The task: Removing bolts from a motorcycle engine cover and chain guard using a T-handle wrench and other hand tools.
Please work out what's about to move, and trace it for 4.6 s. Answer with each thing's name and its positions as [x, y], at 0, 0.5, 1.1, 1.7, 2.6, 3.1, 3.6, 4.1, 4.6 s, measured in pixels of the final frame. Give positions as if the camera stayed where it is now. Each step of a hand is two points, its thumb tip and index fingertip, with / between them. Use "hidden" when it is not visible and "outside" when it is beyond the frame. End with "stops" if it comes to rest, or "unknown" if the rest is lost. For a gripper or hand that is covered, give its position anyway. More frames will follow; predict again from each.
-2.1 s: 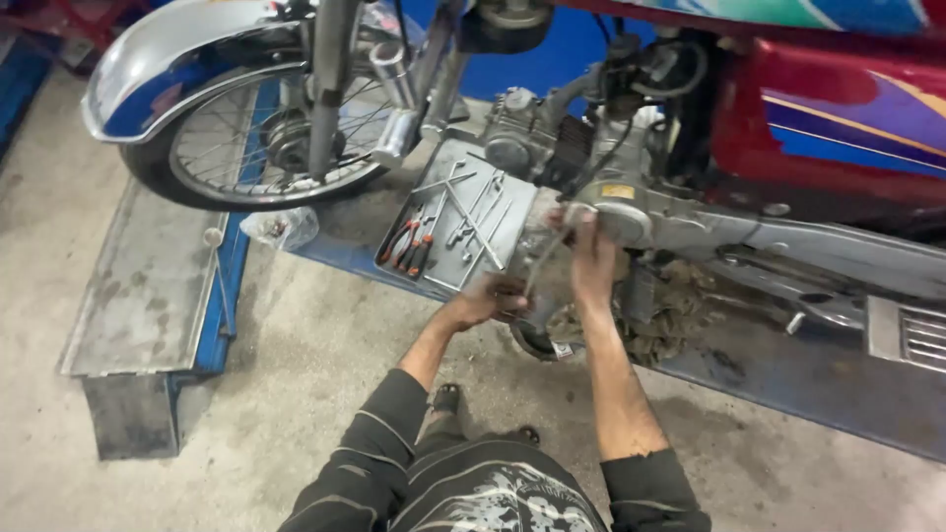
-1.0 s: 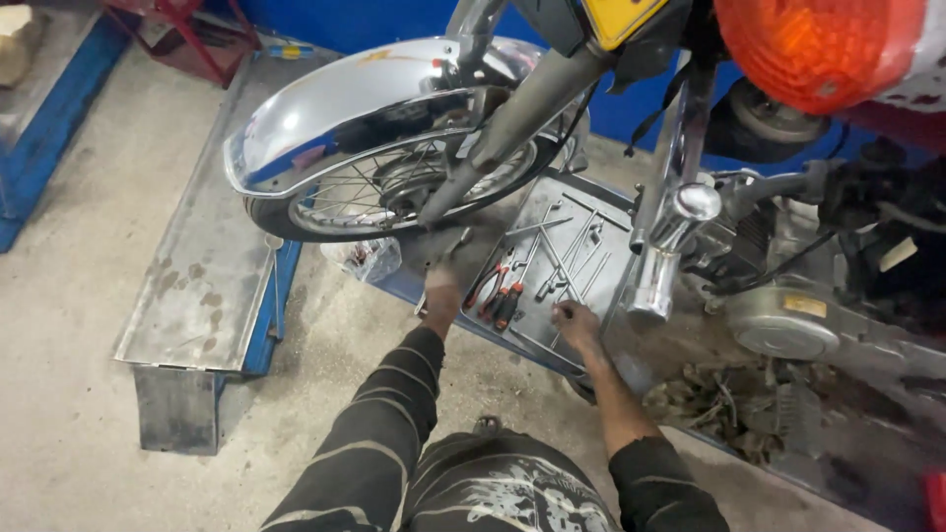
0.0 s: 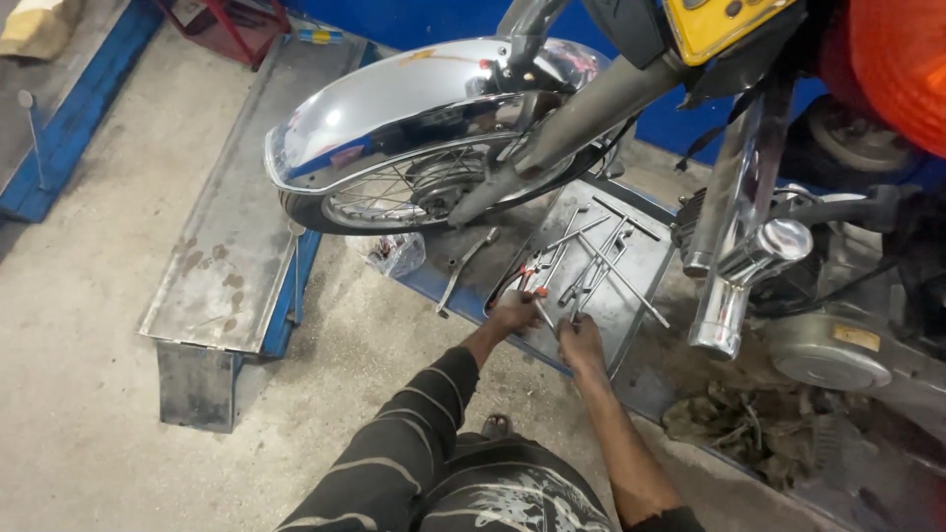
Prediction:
steel T-handle socket wrench: [590, 294] [593, 307] [823, 462] [893, 513] [921, 528] outside outside [932, 528] outside
left hand: [544, 303]/[541, 300] [583, 258]/[591, 254] [875, 402]/[871, 386] outside outside outside outside outside outside
right hand: [563, 321]/[570, 319] [616, 396]/[593, 342] outside outside outside outside outside outside outside

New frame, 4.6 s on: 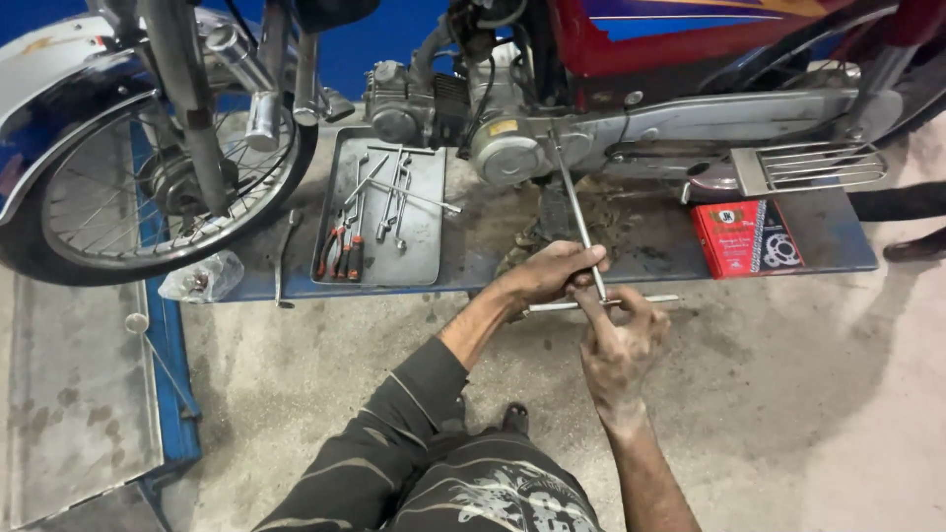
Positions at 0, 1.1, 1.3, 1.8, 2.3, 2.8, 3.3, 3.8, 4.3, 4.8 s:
steel T-handle socket wrench: [578, 216] [584, 224] [587, 227] [584, 227] [584, 224] [586, 224] [580, 225] [515, 269] [500, 269] [488, 255]
left hand: [608, 249]/[601, 272] [603, 240]/[602, 263] [606, 238]/[606, 261] [602, 236]/[602, 260] [602, 238]/[604, 260] [603, 232]/[603, 253] [596, 228]/[595, 250] [512, 215]/[514, 222] [494, 188]/[495, 190] [513, 275]/[514, 288]
right hand: [601, 307]/[588, 294] [635, 315]/[635, 308] [565, 332]/[569, 326] [585, 337]/[604, 333] [562, 360]/[590, 336] [592, 337]/[614, 313] [594, 296]/[612, 273] [527, 325]/[516, 318] [500, 306]/[490, 300] [489, 296]/[488, 299]

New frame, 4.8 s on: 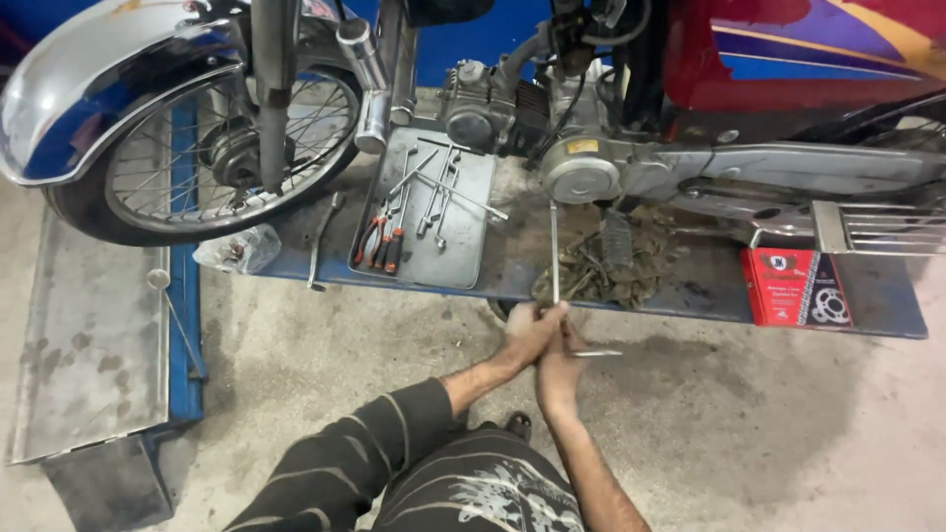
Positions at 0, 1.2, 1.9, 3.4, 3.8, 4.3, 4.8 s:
steel T-handle socket wrench: [556, 270] [568, 284] [574, 286] [656, 282] [660, 279] [665, 284] [653, 286]
left hand: [577, 295]/[570, 305] [586, 313]/[578, 331] [593, 309]/[587, 325] [661, 311]/[655, 294] [667, 304]/[659, 286] [675, 302]/[658, 283] [653, 318]/[654, 324]
right hand: [556, 316]/[555, 318] [614, 376]/[570, 381] [591, 374]/[581, 369] [650, 333]/[638, 330] [669, 327]/[663, 335] [678, 326]/[680, 345] [650, 347]/[673, 333]

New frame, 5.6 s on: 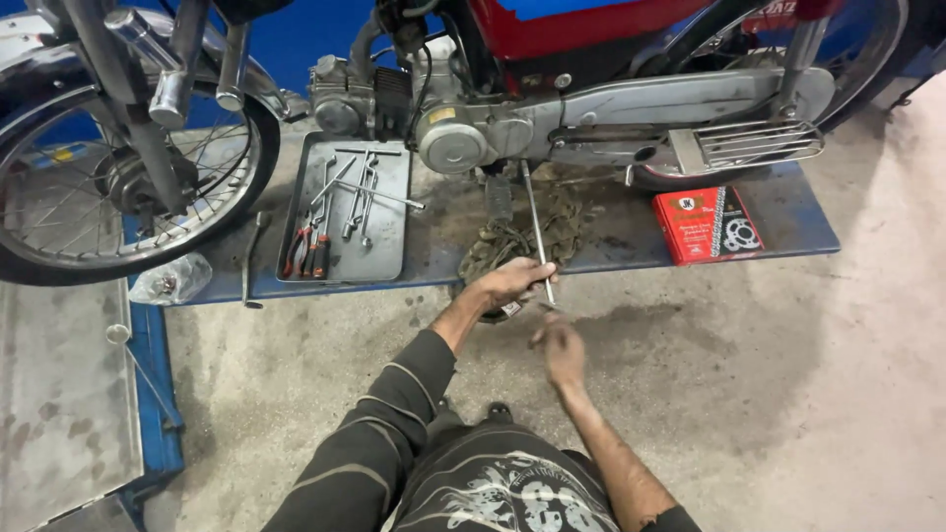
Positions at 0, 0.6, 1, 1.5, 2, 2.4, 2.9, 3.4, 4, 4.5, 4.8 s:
steel T-handle socket wrench: [538, 233] [541, 236] [544, 226] [543, 235] [540, 240] [531, 263] [455, 260] [463, 209] [453, 209] stops
steel T-handle wrench with thicker socket: [378, 194] [378, 194] [378, 194] [378, 194] [378, 194] [378, 194] [378, 194] [378, 194] [340, 185] [408, 269] [537, 279]
left hand: [556, 265]/[551, 282] [558, 259]/[555, 276] [560, 252]/[557, 270] [558, 248]/[555, 267] [549, 246]/[546, 265] [540, 276]/[536, 298] [474, 276]/[473, 291] [405, 239]/[405, 241] [350, 204]/[342, 192] [421, 244]/[418, 251] [555, 252]/[550, 246]
right hand: [551, 316]/[540, 323] [495, 339]/[520, 339] [524, 339]/[534, 343] [514, 333]/[534, 335] [591, 309]/[594, 317] [588, 265]/[575, 279] [458, 298]/[458, 305] [464, 231]/[470, 232] [375, 180]/[382, 188] [437, 248]/[435, 254] [530, 308]/[522, 309]

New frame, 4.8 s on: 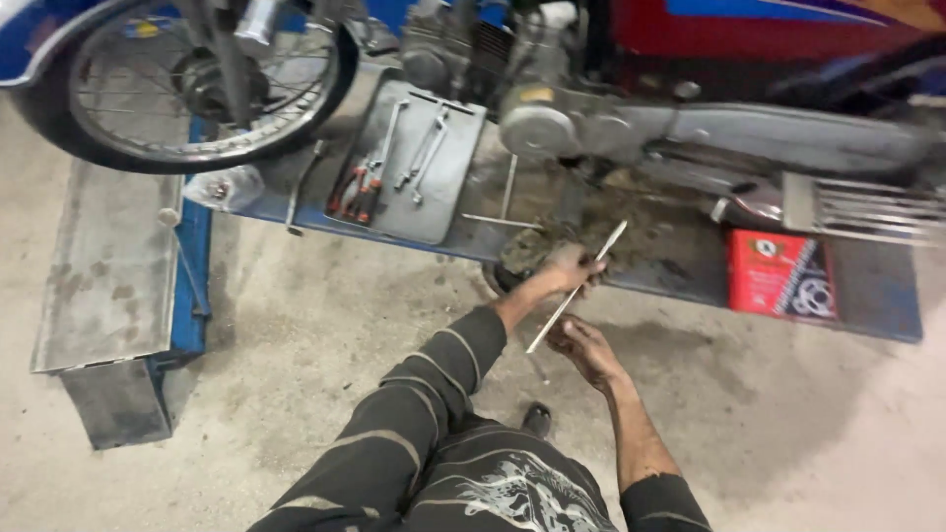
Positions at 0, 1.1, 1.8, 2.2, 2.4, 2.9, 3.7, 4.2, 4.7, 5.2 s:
steel T-handle wrench with thicker socket: [576, 287] [678, 260] [665, 262] [686, 264] [680, 262] [692, 262] [674, 262] [684, 260] stops
left hand: [604, 265]/[600, 256] [710, 220]/[685, 207] [684, 285]/[669, 300] [696, 286]/[685, 310] [691, 286]/[681, 307] [699, 289]/[687, 307] [690, 288]/[681, 305] [702, 290]/[690, 310] [707, 289]/[696, 308] [700, 286]/[690, 305]
right hand: [562, 318]/[552, 314] [686, 309]/[670, 284] [668, 309]/[684, 292] [603, 373]/[628, 338] [703, 350]/[666, 349] [663, 345]/[692, 337] [687, 335]/[680, 336] [698, 346]/[722, 345] [722, 353]/[682, 345] [676, 356]/[635, 355]

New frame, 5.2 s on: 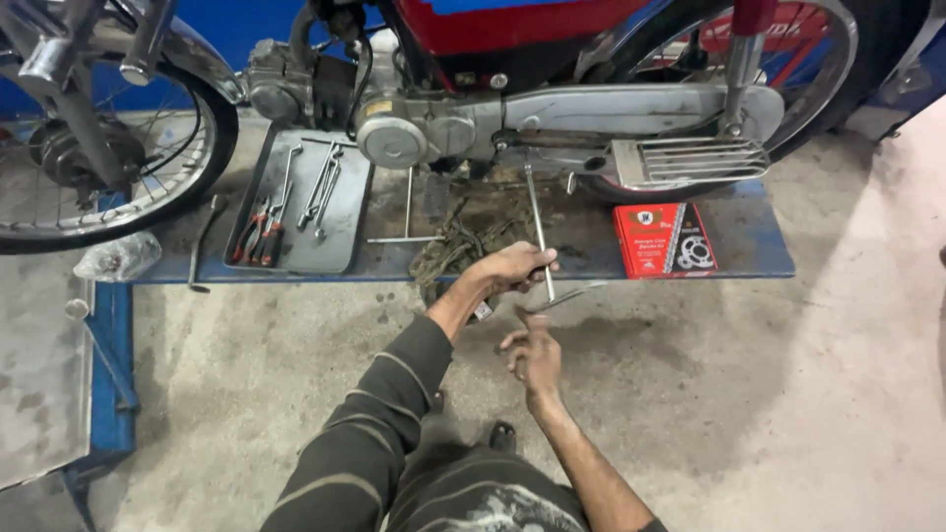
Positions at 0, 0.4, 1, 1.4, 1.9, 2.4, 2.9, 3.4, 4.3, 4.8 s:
steel T-handle wrench with thicker socket: [540, 235] [539, 234] [541, 230] [540, 232] [536, 230] [541, 233] [542, 228] [541, 235] [553, 210] [550, 198]
left hand: [556, 251]/[552, 270] [554, 248]/[550, 267] [555, 252]/[551, 271] [557, 265]/[551, 283] [553, 264]/[544, 283] [554, 261]/[547, 279] [536, 201]/[525, 214] [529, 150]/[507, 169] [569, 164]/[553, 185] [575, 236]/[562, 238]
right hand: [539, 315]/[511, 325] [540, 309]/[537, 306] [553, 298]/[558, 295] [513, 326]/[510, 312] [511, 322]/[515, 298] [512, 322]/[514, 318] [553, 270]/[544, 270] [547, 283]/[548, 269] [558, 250]/[544, 239] [560, 240]/[553, 248]

